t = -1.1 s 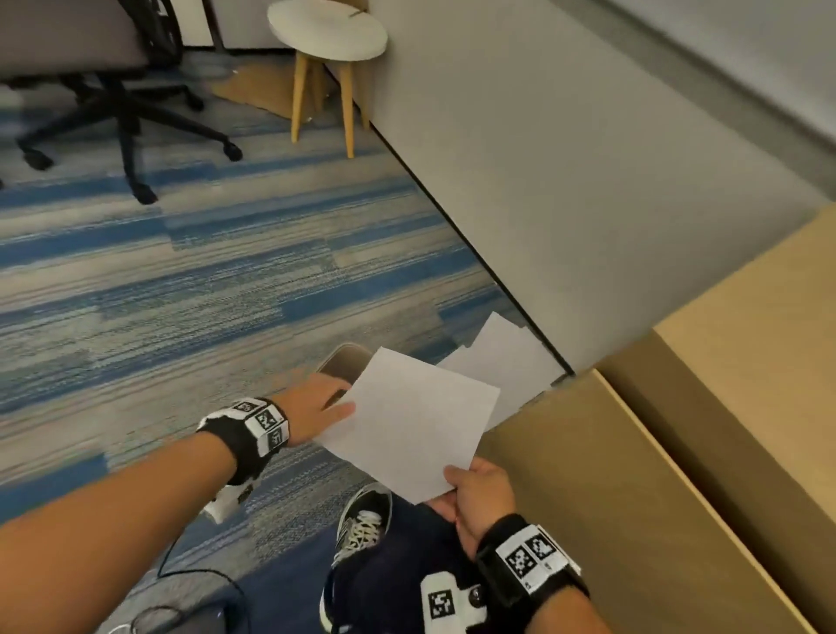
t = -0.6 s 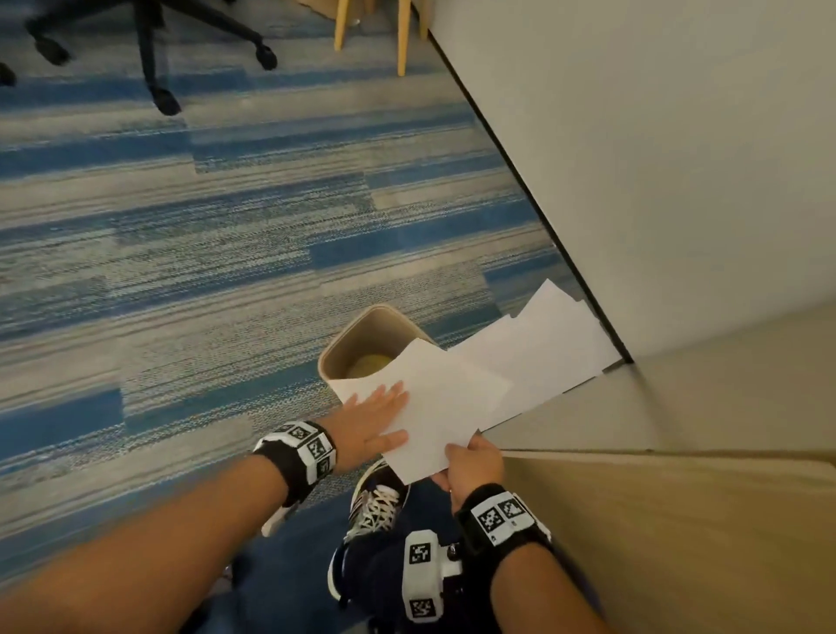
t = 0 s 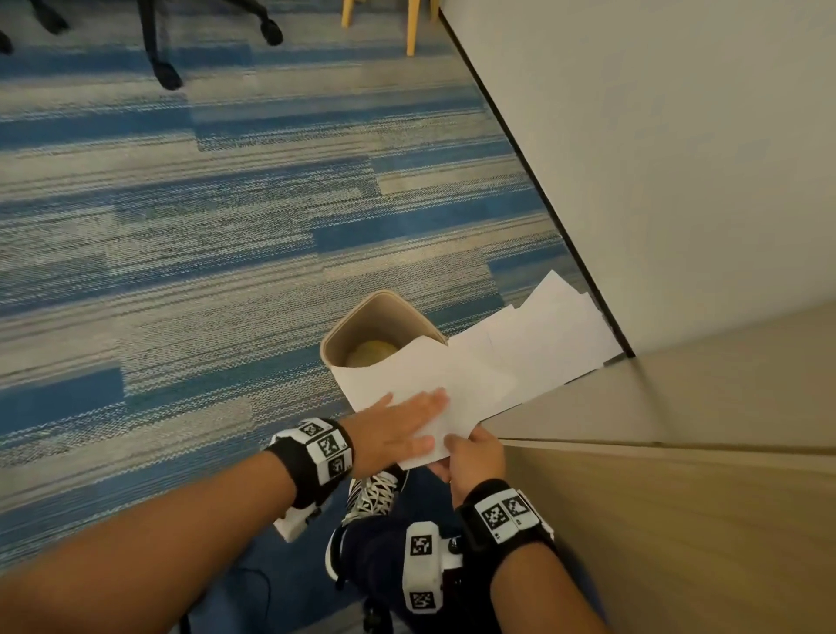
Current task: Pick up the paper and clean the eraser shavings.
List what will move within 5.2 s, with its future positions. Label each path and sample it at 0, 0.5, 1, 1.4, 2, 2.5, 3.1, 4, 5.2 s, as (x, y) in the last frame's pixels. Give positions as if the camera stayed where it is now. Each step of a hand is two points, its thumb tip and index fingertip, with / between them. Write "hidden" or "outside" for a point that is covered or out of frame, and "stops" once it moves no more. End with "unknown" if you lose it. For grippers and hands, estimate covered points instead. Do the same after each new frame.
white sheet of paper: (427, 396) (426, 408) (436, 414) (432, 413) (447, 429) (565, 509) hidden outside hidden
left hand: (434, 434)/(434, 393) (438, 424)/(436, 383) (423, 392)/(409, 357) (435, 430)/(433, 376) (365, 383)/(358, 369) (396, 388)/(405, 396) (742, 588)/outside (520, 511)/(455, 332) unknown
right hand: (446, 443)/(439, 421) (445, 454)/(439, 431) (453, 456)/(445, 433) (458, 450)/(447, 426) (498, 468)/(482, 440) outside unknown

